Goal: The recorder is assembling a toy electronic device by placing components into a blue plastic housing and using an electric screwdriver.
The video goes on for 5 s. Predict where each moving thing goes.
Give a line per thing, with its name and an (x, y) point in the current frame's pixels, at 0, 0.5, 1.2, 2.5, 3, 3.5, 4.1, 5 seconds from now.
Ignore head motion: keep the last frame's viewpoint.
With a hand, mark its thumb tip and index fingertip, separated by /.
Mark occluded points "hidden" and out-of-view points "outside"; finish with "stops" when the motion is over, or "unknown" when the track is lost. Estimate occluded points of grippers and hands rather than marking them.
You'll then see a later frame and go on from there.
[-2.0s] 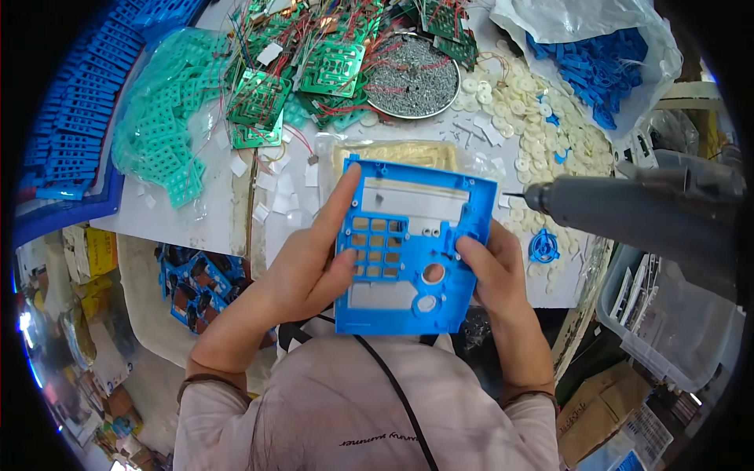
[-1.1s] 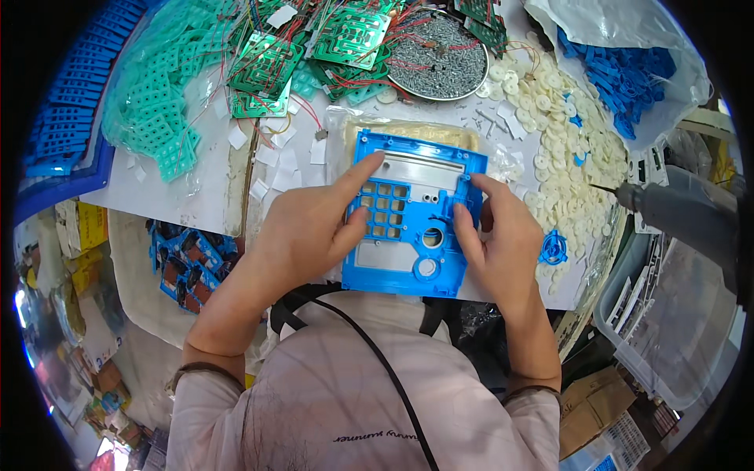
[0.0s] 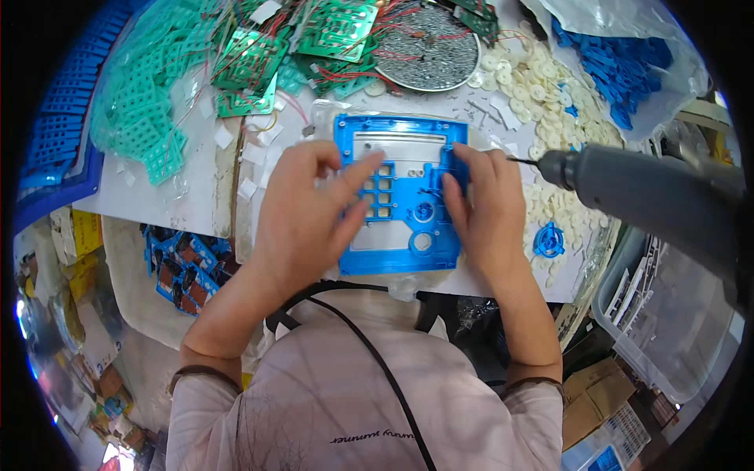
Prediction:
grey electric screwdriver: (648, 192) (648, 192) (648, 192) (648, 192) (656, 123) (655, 246) (607, 312) (651, 268)
left hand: (361, 206)/(379, 166) (386, 256)/(408, 228) (390, 256)/(405, 227) (397, 255)/(415, 226) (432, 64)/(427, 59) (441, 191)/(448, 182) (418, 245)/(428, 229) (393, 231)/(396, 203)
right hand: (445, 179)/(457, 147) (538, 152)/(542, 148) (433, 213)/(442, 223) (685, 242)/(710, 202) (685, 122)/(681, 62) (632, 269)/(658, 147) (528, 367)/(573, 264) (582, 286)/(605, 196)

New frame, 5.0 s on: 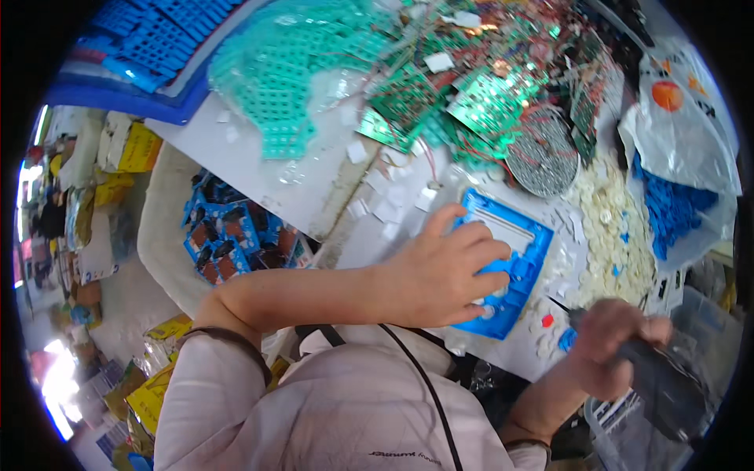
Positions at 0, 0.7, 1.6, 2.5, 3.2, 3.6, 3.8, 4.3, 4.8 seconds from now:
grey electric screwdriver: (648, 371) (673, 328) (704, 372) stops
green rubber keypad: hidden hidden (445, 296) (473, 258) hidden hidden hidden hidden hidden
brown-backed circuit board with wires: hidden hidden hidden hidden hidden hidden hidden outside (522, 139)
left hand: (471, 295)/(485, 275) (375, 45)/(365, 32) (431, 267)/(444, 236) (422, 286)/(445, 275) (458, 157)/(466, 146) (565, 131)/(568, 129) (562, 116)/(566, 116) outside (445, 85)/(483, 83)
right hand: (606, 370)/(634, 317) (656, 319)/(670, 272) (440, 305)/(465, 221) (478, 274)/(491, 229) (422, 329)/(453, 251) (418, 316)/(450, 245) (414, 313)/(447, 242) (415, 314)/(450, 242) (447, 253)/(503, 165)

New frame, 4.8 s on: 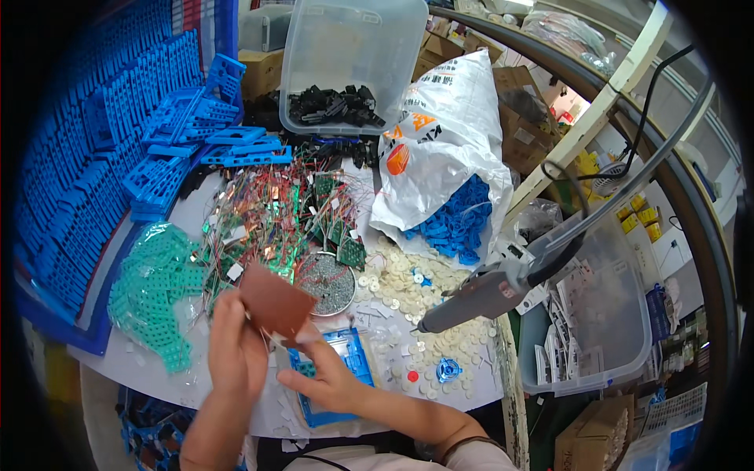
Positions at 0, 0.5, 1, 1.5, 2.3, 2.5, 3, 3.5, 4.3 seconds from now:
brown-backed circuit board with wires: (277, 301) (294, 366) (217, 369) (249, 360) (259, 365) (240, 363) (196, 380) (227, 408) (297, 430)
left hand: (227, 301)/(243, 288) (238, 393)/(223, 367) (206, 366)/(206, 342) (235, 366)/(240, 350) (246, 370)/(250, 357) (238, 371)/(238, 358) (178, 378)/(184, 357) (212, 415)/(207, 376) (288, 426)/(294, 410)
right hand: (280, 378)/(282, 318) (297, 375)/(283, 359) (296, 392)/(293, 393) (311, 370)/(299, 362) (359, 376)/(321, 334) (345, 378)/(325, 353) (357, 404)/(343, 395) (428, 462)/(403, 434) (353, 442)/(353, 435)

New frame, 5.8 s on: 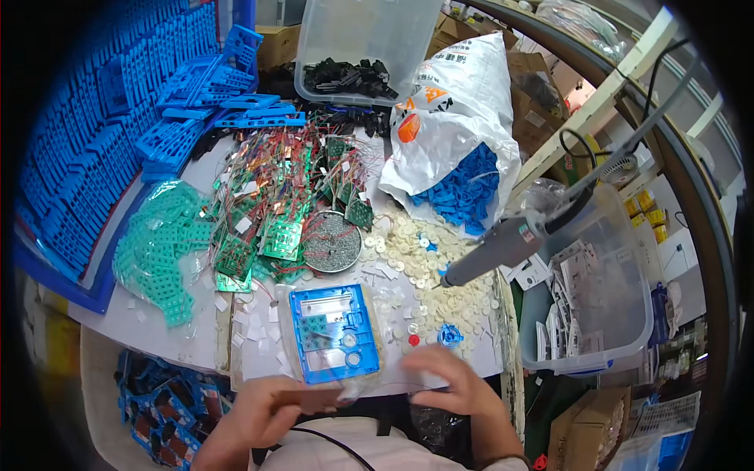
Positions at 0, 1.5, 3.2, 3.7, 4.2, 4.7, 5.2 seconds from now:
brown-backed circuit board with wires: (311, 398) (357, 365) (322, 335) (324, 334) (316, 335) stops
left hand: (299, 409)/(302, 393) (332, 404)/(340, 388) (336, 420)/(345, 381) (316, 392)/(309, 355) stops
right hand: (412, 401)/(401, 366) (358, 364)/(348, 342) (322, 329)/(314, 315) (320, 332)/(314, 303) (325, 344)/(316, 312) (327, 376)/(326, 337) (325, 380)/(325, 338)

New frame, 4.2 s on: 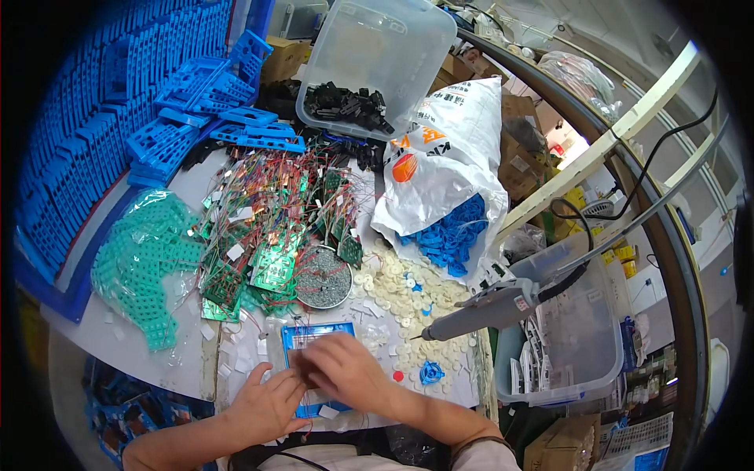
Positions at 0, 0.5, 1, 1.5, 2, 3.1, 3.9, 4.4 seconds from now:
left hand: (307, 424)/(300, 387) (305, 424)/(300, 387) (302, 424)/(299, 388) (301, 422)/(305, 383) (302, 425)/(307, 381) (294, 422)/(302, 384) stops
right hand: (315, 379)/(309, 348) (315, 410)/(314, 371) (313, 413)/(313, 372) (315, 411)/(315, 370) (320, 415)/(316, 370) (631, 369)/(635, 313) (704, 317)/(708, 247) (632, 190)/(605, 133)

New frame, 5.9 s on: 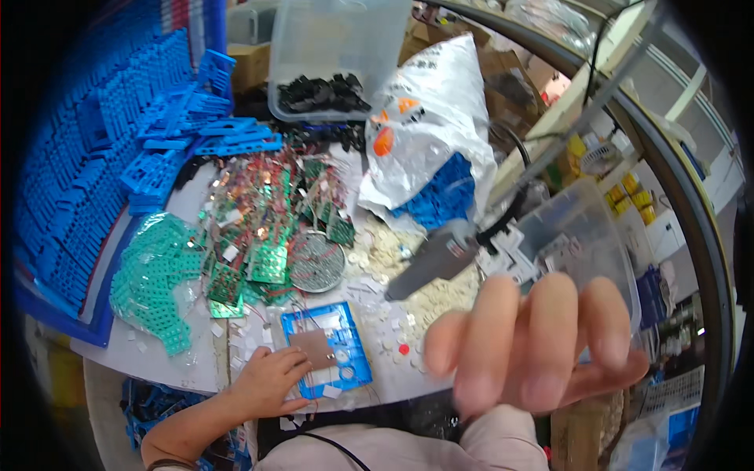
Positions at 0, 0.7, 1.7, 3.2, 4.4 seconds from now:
grey electric screwdriver: (436, 259) (436, 259) (463, 245) (383, 322) (383, 304)

